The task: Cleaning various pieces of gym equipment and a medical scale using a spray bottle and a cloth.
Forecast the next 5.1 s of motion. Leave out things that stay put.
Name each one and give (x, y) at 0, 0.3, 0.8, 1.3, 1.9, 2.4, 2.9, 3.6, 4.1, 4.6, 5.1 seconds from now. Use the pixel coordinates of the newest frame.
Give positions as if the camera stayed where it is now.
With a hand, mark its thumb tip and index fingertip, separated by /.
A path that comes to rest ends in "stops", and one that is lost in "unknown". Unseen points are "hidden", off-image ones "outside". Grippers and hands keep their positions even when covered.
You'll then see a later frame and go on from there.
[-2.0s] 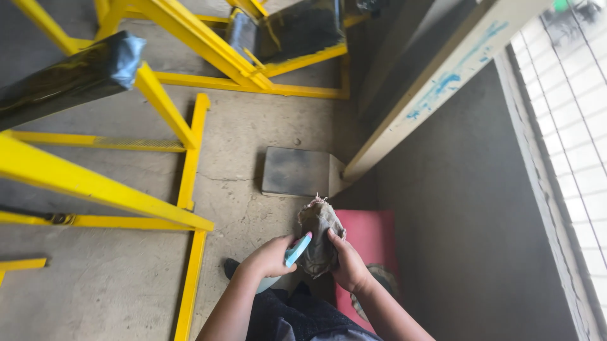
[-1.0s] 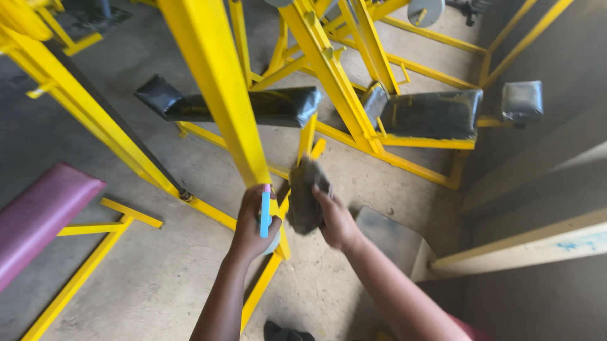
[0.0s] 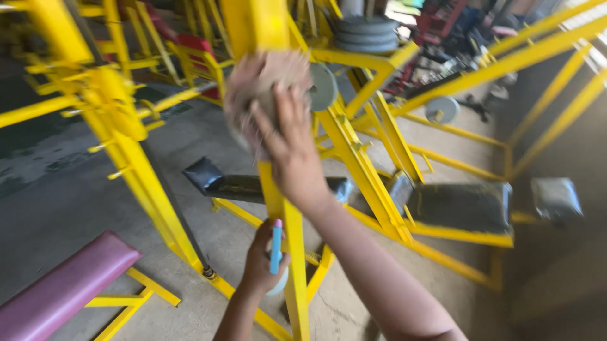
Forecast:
light blue spray bottle with pink nozzle: (276, 263) (274, 261) (275, 265) (286, 294) (290, 287) (293, 291) (275, 294) (212, 335) (237, 322) outside (273, 333)
frayed gray-brown cleaning cloth: (267, 99) (268, 103) (268, 109) (316, 262) (304, 201) (306, 286) (302, 196) (260, 268) (268, 187) (278, 294) (337, 317)
left hand: (287, 252)/(278, 221) (286, 249)/(274, 216) (286, 251)/(272, 216) (295, 280)/(288, 264) (298, 277)/(277, 233) (299, 278)/(279, 239) (284, 282)/(275, 250) (226, 325)/(225, 291) (248, 314)/(248, 279) (249, 333)/(247, 299) (281, 329)/(284, 305)
right hand: (278, 146)/(252, 108) outside (274, 154)/(248, 125) (318, 263)/(308, 246) (306, 222)/(298, 203) (305, 276)/(297, 272) (298, 206)/(290, 193) (264, 279)/(247, 262) (257, 225)/(264, 205) (275, 312)/(268, 303) (340, 310)/(332, 305)

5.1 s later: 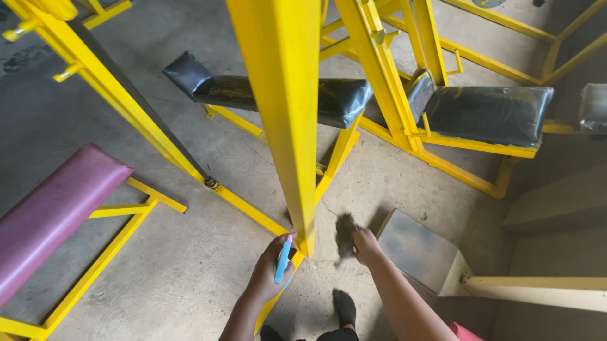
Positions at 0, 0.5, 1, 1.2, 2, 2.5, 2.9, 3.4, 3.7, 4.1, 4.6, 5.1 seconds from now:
light blue spray bottle with pink nozzle: (283, 265) (284, 254) (304, 258) (311, 255) (301, 265) (276, 258) (269, 269) (265, 265) (267, 252) (289, 232) (290, 219) (293, 210)
frayed gray-brown cleaning cloth: (346, 237) (317, 196) (315, 225) (318, 232) (310, 233) (303, 192) (366, 95) (308, 194) (337, 187) (315, 18) (324, 201) (345, 69)
left hand: (291, 262)/(293, 237) (292, 251)/(290, 228) (312, 256)/(313, 239) (316, 252)/(317, 237) (306, 265)/(309, 245) (279, 264)/(285, 232) (285, 261)/(286, 235) (279, 256)/(280, 232) (282, 246)/(280, 220) (307, 223)/(304, 182) (303, 204)/(290, 165) (308, 201)/(288, 165)
right hand: (350, 231)/(342, 225) (320, 193)/(325, 179) (322, 226)/(321, 229) (323, 228)/(318, 223) (320, 227)/(311, 225) (329, 171)/(296, 169) (408, 107)/(370, 73) (295, 234)/(294, 202) (359, 185)/(344, 172) (329, 49)/outside (325, 191)/(321, 168) (363, 79)/(332, 59)

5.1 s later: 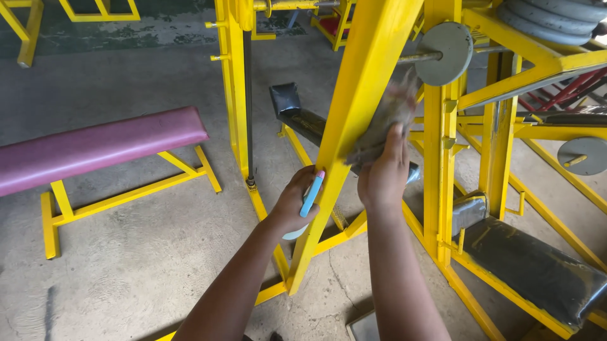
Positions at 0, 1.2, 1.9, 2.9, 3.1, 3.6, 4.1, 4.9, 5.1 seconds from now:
light blue spray bottle with pink nozzle: (303, 207) (246, 221) (247, 209) (278, 176) (277, 163) (287, 156) (290, 146) stops
frayed gray-brown cleaning cloth: (387, 121) (317, 209) (320, 205) (365, 102) (375, 112) (317, 122) (353, 4) outside (328, 46)
left hand: (318, 206)/(319, 173) (258, 223)/(272, 196) (257, 218)/(269, 196) (290, 180)/(310, 166) (288, 167)/(320, 147) (310, 161)/(332, 144) (301, 150)/(326, 143) (303, 150)/(324, 141) (302, 149)/(323, 139)
right hand: (395, 131)/(383, 113) (331, 204)/(328, 195) (303, 210)/(323, 204) (353, 108)/(375, 92) (354, 123)/(372, 115) (288, 130)/(301, 109) (330, 35)/outside (325, 35)/outside (307, 74)/(318, 44)

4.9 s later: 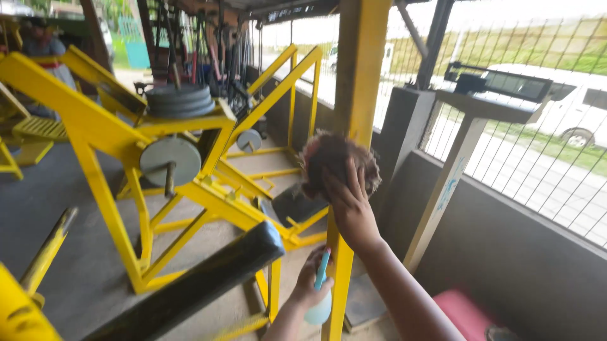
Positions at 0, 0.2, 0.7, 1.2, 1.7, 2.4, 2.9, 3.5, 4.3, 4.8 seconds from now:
light blue spray bottle with pink nozzle: (320, 289) (317, 292) (319, 293) (325, 296) outside outside outside outside outside outside
frayed gray-brown cleaning cloth: (339, 168) (336, 203) (348, 74) (339, 215) (339, 328) (354, 293) outside outside (332, 301) outside
left hand: (331, 278)/(331, 255) (331, 278)/(331, 255) (332, 279)/(331, 260) (333, 285)/(336, 260) outside outside/(333, 337) outside outside outside outside
right hand: (338, 199)/(322, 180) (341, 229)/(327, 210) (335, 98)/(326, 78) (334, 249)/(326, 224) outside/(335, 332) (355, 306)/(351, 297) outside outside/(328, 337) (331, 327)/(327, 306) outside

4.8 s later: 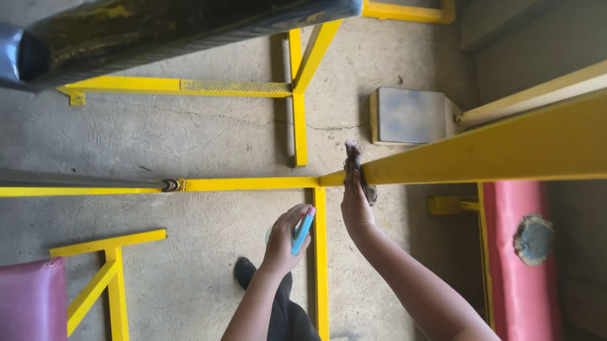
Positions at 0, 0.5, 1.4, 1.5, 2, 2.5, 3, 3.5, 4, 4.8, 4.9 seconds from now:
light blue spray bottle with pink nozzle: (296, 232) (284, 214) (263, 276) (258, 295) outside (218, 319) (194, 297) (226, 261) (230, 224) (217, 212) (231, 211)
frayed gray-brown cleaning cloth: (358, 172) (333, 179) (328, 221) (317, 243) (252, 315) (253, 300) (240, 271) (254, 244) (300, 196) (230, 187) (275, 183)
left hand: (308, 231)/(308, 207) (294, 212)/(295, 195) (277, 281)/(279, 247) (276, 295)/(279, 265) outside/(247, 315) (222, 331)/(235, 296) (213, 299)/(219, 283) (236, 266)/(241, 255) (235, 223)/(237, 210) (220, 212)/(220, 199) (234, 210)/(235, 198)
right hand: (350, 195)/(351, 171) (328, 196)/(330, 180) (338, 225)/(333, 215) (328, 238)/(316, 234) (264, 315)/(254, 299) (257, 310)/(254, 290) (244, 287)/(242, 269) (262, 256)/(258, 246) (301, 197)/(302, 193) (233, 203)/(226, 192) (275, 197)/(272, 186)

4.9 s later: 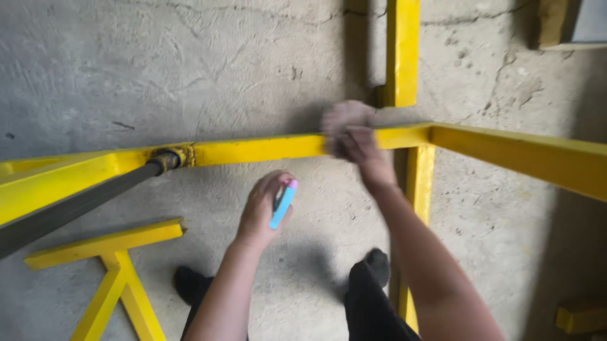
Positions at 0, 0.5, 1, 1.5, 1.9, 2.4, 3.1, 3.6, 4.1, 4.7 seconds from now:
light blue spray bottle with pink nozzle: (281, 205) (253, 211) (159, 260) outside outside outside outside outside (478, 301) (507, 194)
frayed gray-brown cleaning cloth: (348, 129) (333, 137) (179, 196) (390, 330) outside outside outside outside (409, 330) (435, 165)
left hand: (287, 201)/(287, 178) (263, 206)/(255, 186) (174, 254)/(153, 227) outside/(338, 325) outside outside outside outside (474, 308)/(490, 290) (506, 207)/(524, 187)
right hand: (349, 154)/(343, 135) (309, 164)/(324, 136) (193, 200)/(178, 191) outside/(392, 313) outside outside outside outside (399, 320)/(412, 324) (410, 171)/(434, 158)

